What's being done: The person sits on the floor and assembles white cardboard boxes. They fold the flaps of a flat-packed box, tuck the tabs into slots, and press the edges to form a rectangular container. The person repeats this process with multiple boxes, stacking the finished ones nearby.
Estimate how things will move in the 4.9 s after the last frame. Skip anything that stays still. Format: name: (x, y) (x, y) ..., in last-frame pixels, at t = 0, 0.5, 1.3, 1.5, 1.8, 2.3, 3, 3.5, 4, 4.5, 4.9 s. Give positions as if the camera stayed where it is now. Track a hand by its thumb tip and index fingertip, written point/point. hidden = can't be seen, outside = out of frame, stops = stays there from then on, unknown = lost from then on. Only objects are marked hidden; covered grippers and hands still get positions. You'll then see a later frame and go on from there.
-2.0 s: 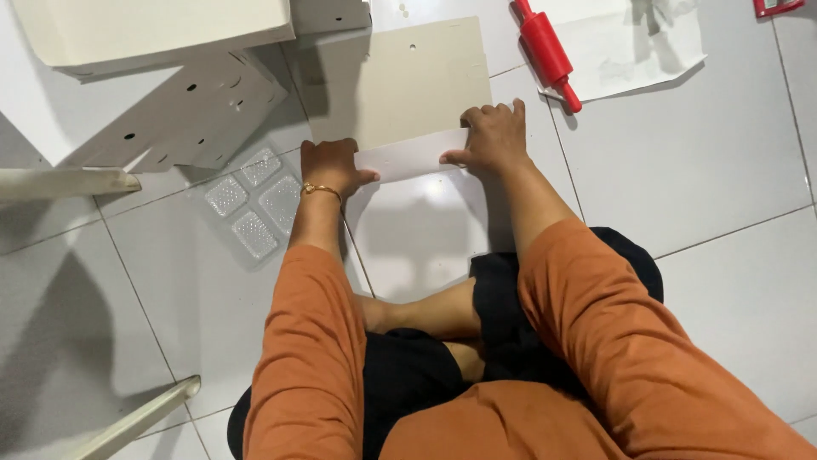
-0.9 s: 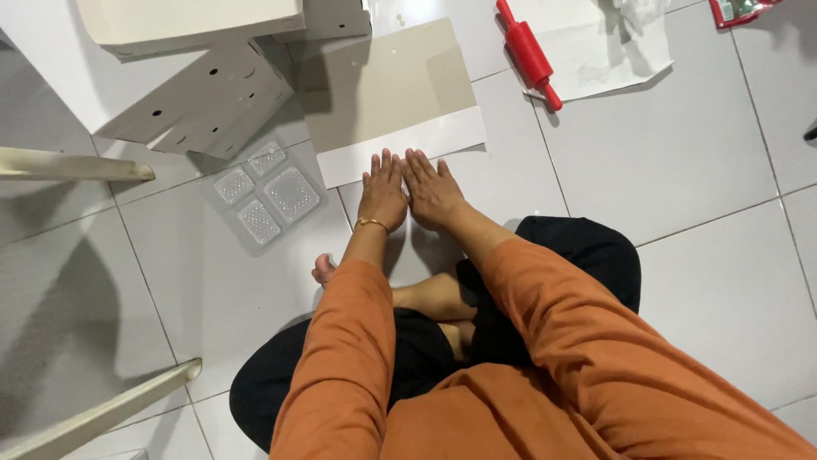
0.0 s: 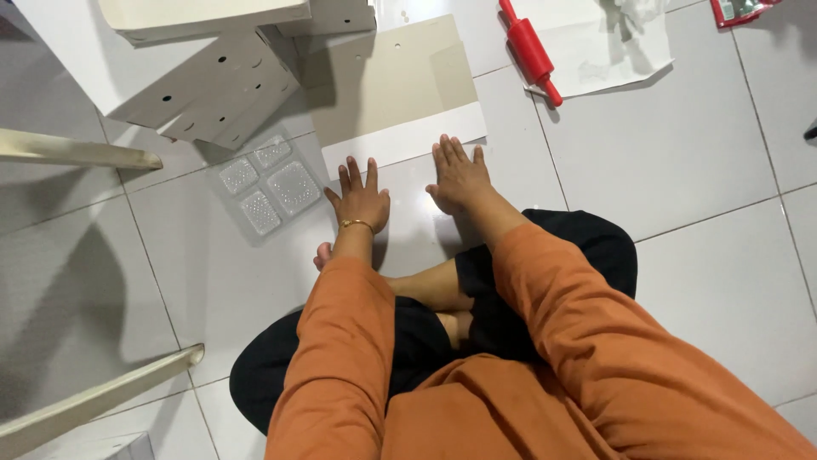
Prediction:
flat white cardboard box blank: (393, 100) (394, 100) (395, 98) (393, 99) (392, 99) (401, 108) (399, 82) (426, 143) (412, 144) (408, 143) (397, 142)
left hand: (383, 190)/(370, 163) (383, 190)/(371, 162) (379, 192)/(373, 162) (378, 191)/(372, 162) (376, 189)/(372, 162) (384, 189)/(375, 167) (398, 131)/(400, 102) (368, 185)/(389, 188) (413, 218)/(402, 174) (393, 198)/(396, 177) (390, 208)/(386, 174)
right hand: (427, 186)/(437, 148) (449, 171)/(472, 138) (403, 193)/(402, 157) (426, 184)/(433, 149) (443, 174)/(455, 143) (474, 133)/(484, 131) (422, 212)/(456, 151) (494, 136)/(485, 140) (417, 200)/(409, 178) (430, 198)/(412, 179) (460, 190)/(445, 153)

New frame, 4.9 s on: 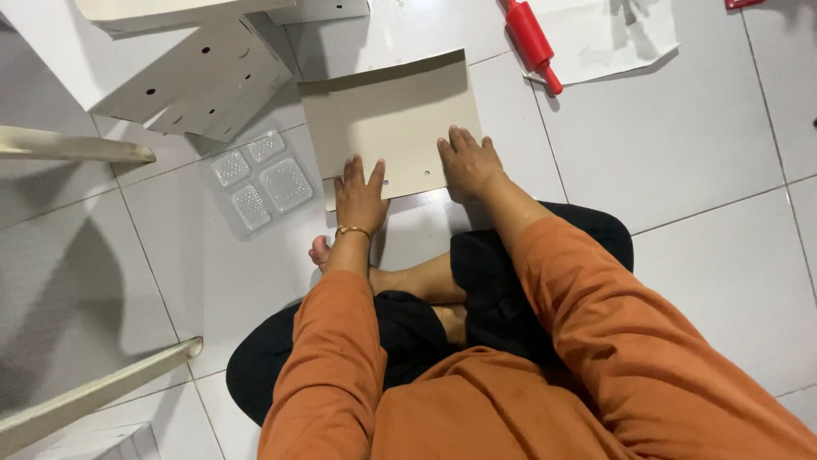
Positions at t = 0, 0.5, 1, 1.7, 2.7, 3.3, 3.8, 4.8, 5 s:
flat white cardboard box blank: (391, 130) (393, 124) (386, 108) (389, 104) stops
left hand: (385, 198)/(381, 163) (378, 183)/(380, 176) (372, 160)/(366, 159) (375, 154)/(356, 128) (413, 176)/(409, 143) (414, 178)/(406, 144) (399, 184)/(388, 153) (373, 187)/(366, 162) (376, 188)/(368, 161)
right hand: (455, 179)/(440, 141) (442, 163)/(446, 158) (437, 142)/(444, 133) (427, 137)/(453, 71) (417, 175)/(409, 137) (417, 173)/(412, 137) (427, 166)/(424, 132) (444, 145)/(461, 115) (385, 194)/(377, 161)

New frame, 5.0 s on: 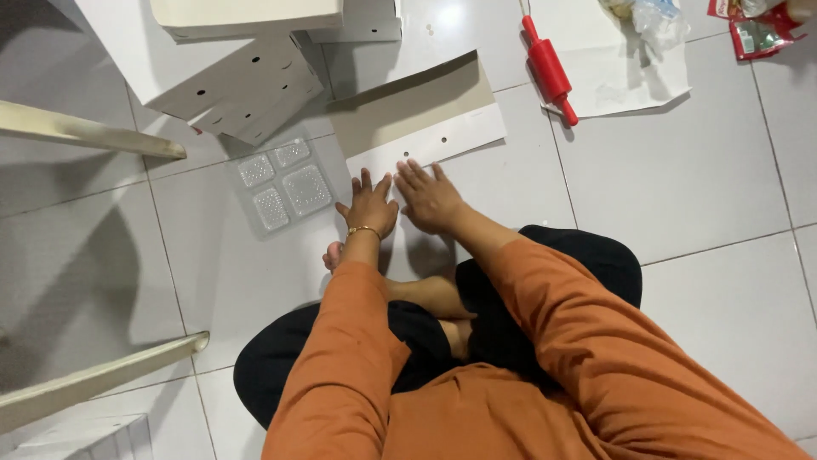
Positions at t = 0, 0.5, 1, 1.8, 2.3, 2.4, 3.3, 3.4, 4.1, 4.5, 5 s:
flat white cardboard box blank: (419, 121) (417, 119) (417, 119) (416, 120) (417, 117) (417, 118) (415, 118) (414, 118) (416, 109) (434, 82) (455, 109)
left hand: (395, 202)/(389, 175) (391, 203)/(386, 177) (390, 205)/(387, 178) (387, 207)/(386, 177) (386, 207)/(385, 177) (386, 207)/(386, 177) (384, 209)/(385, 177) (383, 208)/(383, 177) (393, 203)/(384, 173) (461, 145)/(434, 82) (475, 145)/(468, 144)
right hand: (403, 208)/(398, 176) (436, 184)/(443, 153) (472, 163)/(491, 138) (422, 192)/(425, 159) (460, 169)/(472, 144) (462, 167)/(475, 143) (420, 190)/(424, 165) (431, 179)/(439, 155) (489, 126)/(497, 119) (509, 130)/(510, 133) (521, 145)/(578, 114)

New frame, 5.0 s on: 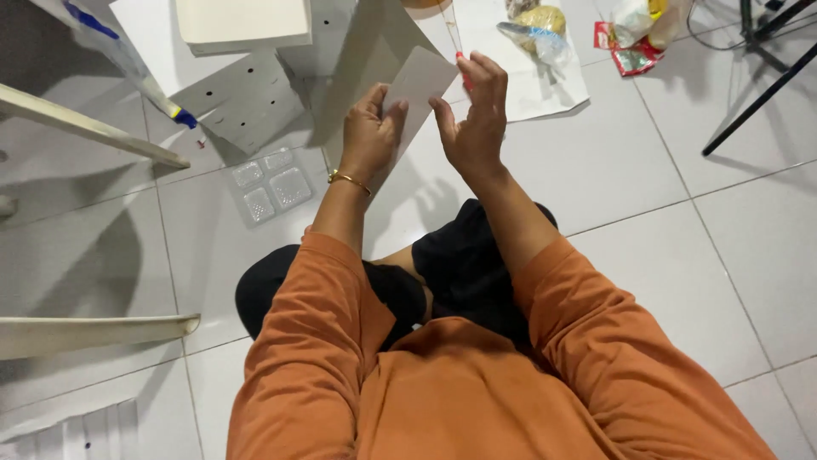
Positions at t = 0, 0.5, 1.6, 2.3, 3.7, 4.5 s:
flat white cardboard box blank: (389, 77) (406, 144) (384, 154) (378, 146) stops
left hand: (406, 102)/(403, 104) (393, 104)/(395, 93) (355, 87)/(336, 52) (366, 82)/(351, 70) (367, 87)/(364, 91) (351, 90)/(347, 99)
right hand: (434, 94)/(458, 62) (396, 111)/(405, 69) (373, 108)/(375, 79) (376, 100)/(373, 90) (373, 97)/(372, 99) (373, 100)/(385, 108)

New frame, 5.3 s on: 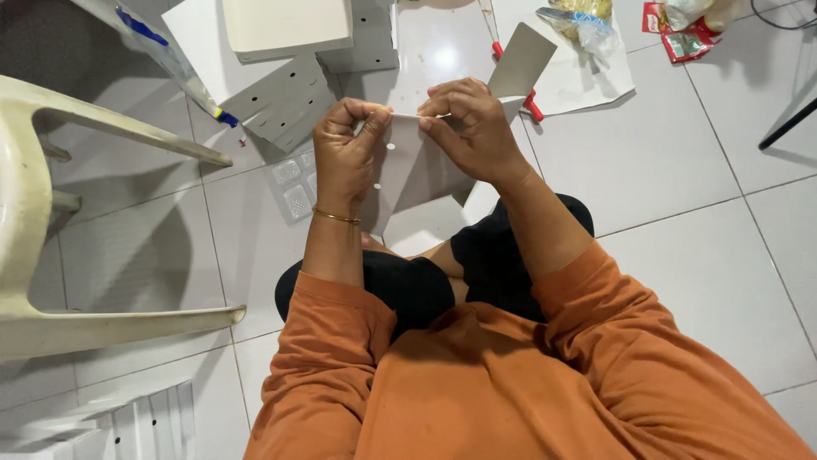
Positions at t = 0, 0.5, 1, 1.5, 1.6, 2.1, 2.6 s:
flat white cardboard box blank: (428, 169) (423, 170) (425, 162) (433, 129) (438, 110) (425, 147) (417, 128)
left hand: (386, 109)/(383, 119) (402, 116)/(399, 127) (387, 118)/(383, 127) (396, 134)/(362, 95) (390, 132)/(361, 91) (352, 121)/(332, 95) (313, 132)/(299, 104)
right hand: (419, 120)/(422, 119) (407, 117)/(417, 125) (413, 124)/(421, 129) (418, 117)/(424, 122) (415, 119)/(418, 126) (461, 134)/(476, 128) (471, 147)/(478, 54)

